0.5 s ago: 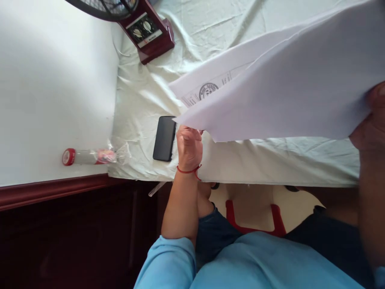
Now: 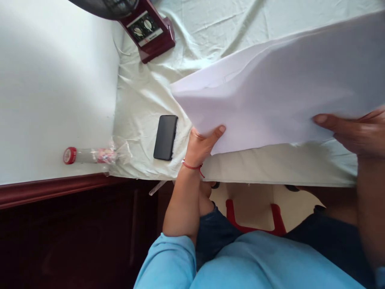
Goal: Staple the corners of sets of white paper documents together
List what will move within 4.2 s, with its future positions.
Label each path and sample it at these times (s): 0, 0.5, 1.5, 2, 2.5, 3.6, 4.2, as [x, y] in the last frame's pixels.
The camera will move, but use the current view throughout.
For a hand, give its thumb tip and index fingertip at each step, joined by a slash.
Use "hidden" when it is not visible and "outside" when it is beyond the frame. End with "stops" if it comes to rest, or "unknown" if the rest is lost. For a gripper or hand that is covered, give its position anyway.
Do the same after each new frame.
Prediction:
stack of white paper sheets: [283, 92] [283, 85] [289, 98] [290, 96] [289, 97] [290, 89] [290, 87]
left hand: [224, 127]/[220, 121] [220, 128]/[221, 127] [221, 124]/[210, 137] [222, 122]/[211, 139] [219, 119]/[211, 135] [224, 125]/[211, 142] [223, 125]/[211, 138]

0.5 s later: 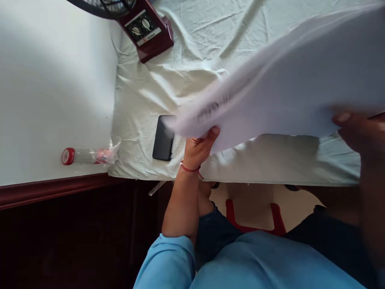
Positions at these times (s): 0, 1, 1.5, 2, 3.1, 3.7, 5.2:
stack of white paper sheets: [283, 84] [289, 97] [290, 95] [289, 96] [290, 88] [291, 86] [286, 98]
left hand: [219, 128]/[221, 126] [220, 124]/[209, 137] [222, 122]/[210, 139] [219, 118]/[210, 135] [223, 124]/[211, 142] [223, 125]/[211, 138] [218, 121]/[211, 130]
right hand: [329, 120]/[338, 104] [326, 99]/[337, 87] [327, 98]/[338, 90] [328, 100]/[337, 92] [332, 97]/[339, 89] [331, 97]/[341, 93] [324, 105]/[332, 92]

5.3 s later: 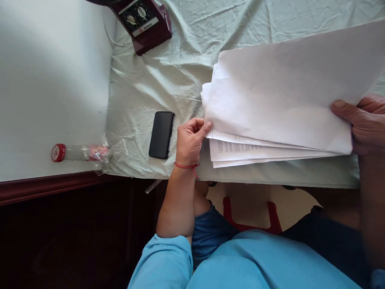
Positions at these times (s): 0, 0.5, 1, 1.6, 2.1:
stack of white paper sheets: [288, 98] [284, 104] [284, 103] [286, 72] [281, 83]
left hand: [219, 120]/[210, 129] [212, 118]/[208, 125] [213, 118]/[205, 127] [209, 116]/[204, 131] [203, 111]/[206, 119]
right hand: [328, 105]/[335, 93] [324, 108]/[326, 99] [325, 106]/[330, 96] [367, 93]/[355, 82] [352, 101]/[349, 86]

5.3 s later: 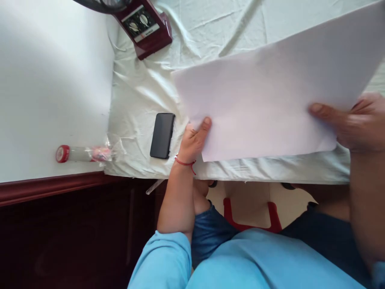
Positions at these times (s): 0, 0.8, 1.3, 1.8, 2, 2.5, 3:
stack of white paper sheets: [274, 100] [282, 142] [284, 140] [292, 142] [292, 141] [290, 139] [295, 133]
left hand: [211, 117]/[216, 116] [215, 116]/[215, 121] [215, 130]/[215, 126] [212, 127]/[211, 117] [213, 127]/[209, 115] [212, 125]/[206, 114] [224, 121]/[225, 103]
right hand: [309, 108]/[309, 106] [304, 130]/[305, 137] [306, 125]/[307, 126] [314, 123]/[318, 126] [315, 121]/[317, 124] [312, 119]/[314, 122] [319, 117]/[326, 119]

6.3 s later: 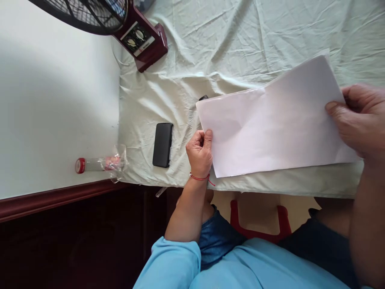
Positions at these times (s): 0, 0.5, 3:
stack of white paper sheets: [274, 126] [264, 121] [269, 111]
left hand: [211, 128]/[208, 143] [213, 126]/[204, 146] [203, 126]/[197, 138]

